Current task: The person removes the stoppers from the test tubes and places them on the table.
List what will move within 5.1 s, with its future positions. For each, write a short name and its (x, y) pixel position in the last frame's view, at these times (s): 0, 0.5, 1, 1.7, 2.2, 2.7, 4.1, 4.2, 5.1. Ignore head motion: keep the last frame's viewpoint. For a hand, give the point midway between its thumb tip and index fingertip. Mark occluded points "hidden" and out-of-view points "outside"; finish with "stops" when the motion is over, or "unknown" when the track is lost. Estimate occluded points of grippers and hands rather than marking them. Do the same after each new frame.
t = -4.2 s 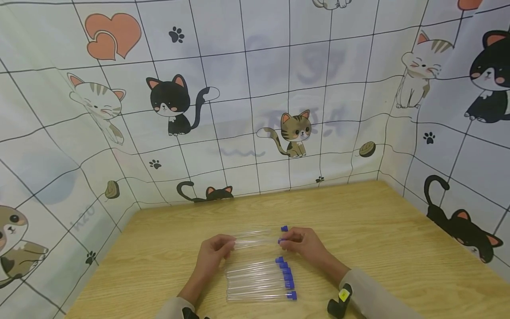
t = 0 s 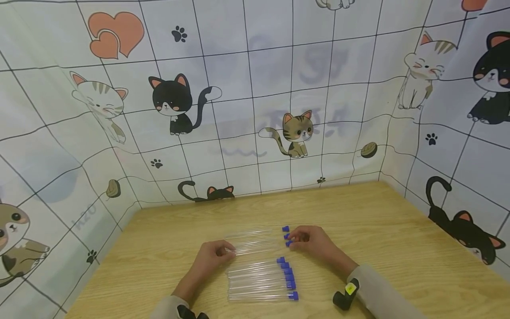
left hand: (238, 253) (238, 253) (238, 253) (239, 261) (236, 263) (234, 265) (232, 268) (233, 268) (231, 254)
right hand: (293, 243) (293, 240) (291, 242) (289, 255) stops

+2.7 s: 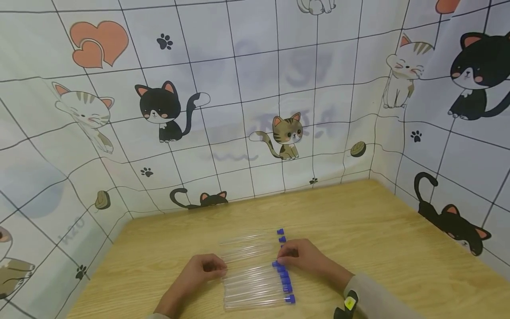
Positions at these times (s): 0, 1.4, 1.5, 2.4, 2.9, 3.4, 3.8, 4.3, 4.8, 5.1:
clear test tube: (249, 270) (249, 268) (248, 268) (247, 261) (248, 253) (255, 248) (256, 248) (256, 251) stops
blue stopper: (276, 263) (274, 262) (275, 262) (274, 262) (275, 251) (281, 242) stops
left hand: (229, 271) (227, 274) (227, 274) (225, 260) (226, 255) (234, 251) (236, 253) (237, 256) (239, 261) (238, 262)
right hand: (281, 260) (281, 260) (281, 260) (281, 258) (282, 252) (284, 244) stops

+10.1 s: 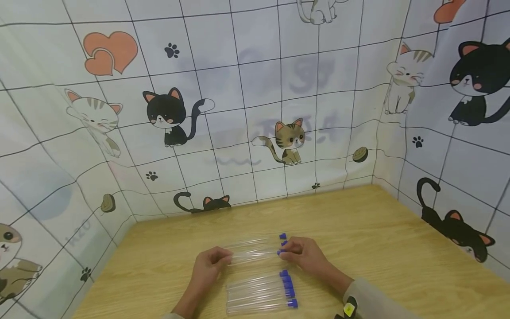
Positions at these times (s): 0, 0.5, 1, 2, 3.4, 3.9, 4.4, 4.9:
clear test tube: (255, 254) (254, 254) (226, 244) (250, 256) (257, 263) stops
blue stopper: (280, 252) (280, 253) (298, 238) (287, 251) (286, 256) (286, 257) hidden hidden
left hand: (234, 257) (234, 258) (208, 249) (231, 260) (238, 267) (238, 268) (236, 274) (237, 281)
right hand: (284, 254) (284, 254) (299, 240) (290, 252) (288, 255) (288, 253) (286, 264) (286, 269)

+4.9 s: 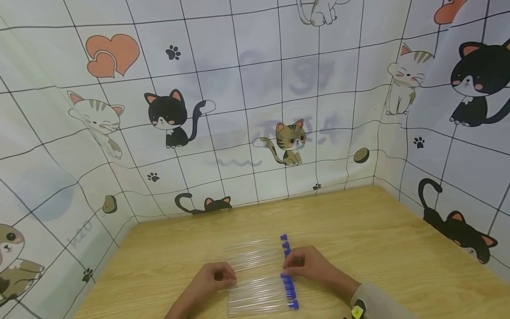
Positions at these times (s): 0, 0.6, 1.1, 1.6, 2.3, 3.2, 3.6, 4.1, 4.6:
clear test tube with blue stopper: (259, 281) (260, 278) (260, 275) (260, 275) (259, 266) stops
left hand: (238, 282) (240, 283) (240, 283) (240, 282) (238, 275) (238, 267) (240, 267) (241, 269) (242, 272)
right hand: (288, 270) (287, 270) (286, 270) (286, 271) (287, 263) (287, 258) stops

